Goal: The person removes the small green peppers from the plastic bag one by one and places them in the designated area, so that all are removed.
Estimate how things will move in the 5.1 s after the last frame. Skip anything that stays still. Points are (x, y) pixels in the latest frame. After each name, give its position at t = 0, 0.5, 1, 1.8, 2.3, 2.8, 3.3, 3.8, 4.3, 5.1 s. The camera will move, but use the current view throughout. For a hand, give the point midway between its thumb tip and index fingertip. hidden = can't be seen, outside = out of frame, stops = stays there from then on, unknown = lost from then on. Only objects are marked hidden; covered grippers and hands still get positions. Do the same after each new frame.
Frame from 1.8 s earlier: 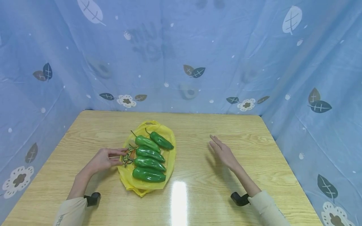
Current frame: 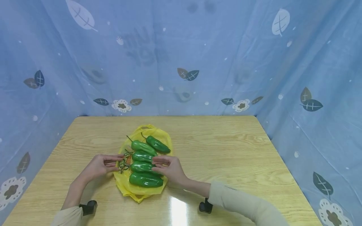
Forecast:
stemless green pepper: (146, 180) (146, 180) (146, 180) (146, 180) (148, 180) (156, 174) (170, 170) (188, 171) (197, 165) (200, 147)
right hand: (152, 165) (148, 172) (150, 176) (149, 183) (151, 182) (160, 176) (175, 171) (193, 172) (201, 165) (204, 147)

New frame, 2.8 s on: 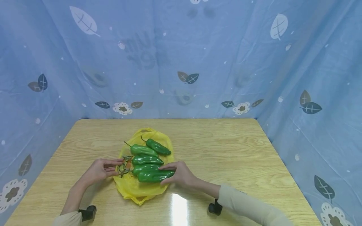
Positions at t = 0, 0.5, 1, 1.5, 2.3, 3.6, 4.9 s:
stemless green pepper: (156, 176) (170, 172) (188, 174) (197, 168) (200, 149) (194, 134) (191, 134)
right hand: (160, 179) (175, 174) (193, 174) (201, 168) (204, 149) (198, 134) (195, 133)

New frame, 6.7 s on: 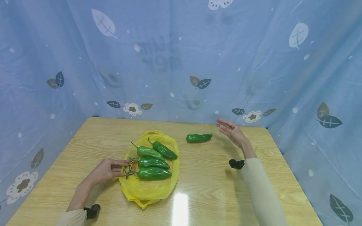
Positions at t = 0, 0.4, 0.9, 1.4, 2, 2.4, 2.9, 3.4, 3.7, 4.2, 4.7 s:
right hand: (221, 124) (221, 132) (222, 135) (223, 137) (219, 140) (216, 142) (207, 148) (194, 154) (185, 159) (169, 167) (162, 174)

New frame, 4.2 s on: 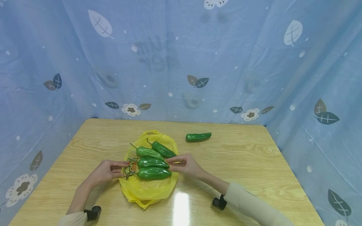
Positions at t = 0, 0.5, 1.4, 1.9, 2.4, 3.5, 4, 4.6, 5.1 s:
green pepper with stem: (154, 174) (154, 174) (153, 176) (157, 175) (163, 172) (186, 169) (199, 168) (205, 160) (206, 152)
right hand: (169, 167) (162, 174) (159, 178) (163, 175) (170, 172) (194, 170) (206, 169) (212, 161) (213, 152)

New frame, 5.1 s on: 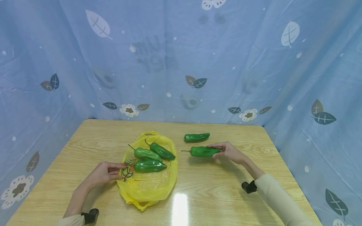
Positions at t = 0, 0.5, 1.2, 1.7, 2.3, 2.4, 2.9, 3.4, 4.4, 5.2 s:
green pepper with stem: (205, 152) (204, 148) (201, 148) stops
right hand: (211, 152) (210, 149) (207, 147) (206, 147) (207, 146) (207, 145) (212, 143) (220, 144) (203, 164) (178, 184)

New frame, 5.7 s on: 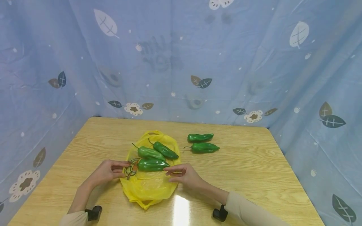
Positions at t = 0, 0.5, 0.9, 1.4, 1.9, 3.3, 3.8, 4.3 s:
green pepper with stem: (153, 165) (153, 165) (151, 166) (150, 164) (150, 164) (157, 162) (162, 167) (173, 177)
right hand: (167, 176) (162, 170) (159, 172) (160, 169) (155, 168) (163, 164) (169, 167) (181, 177)

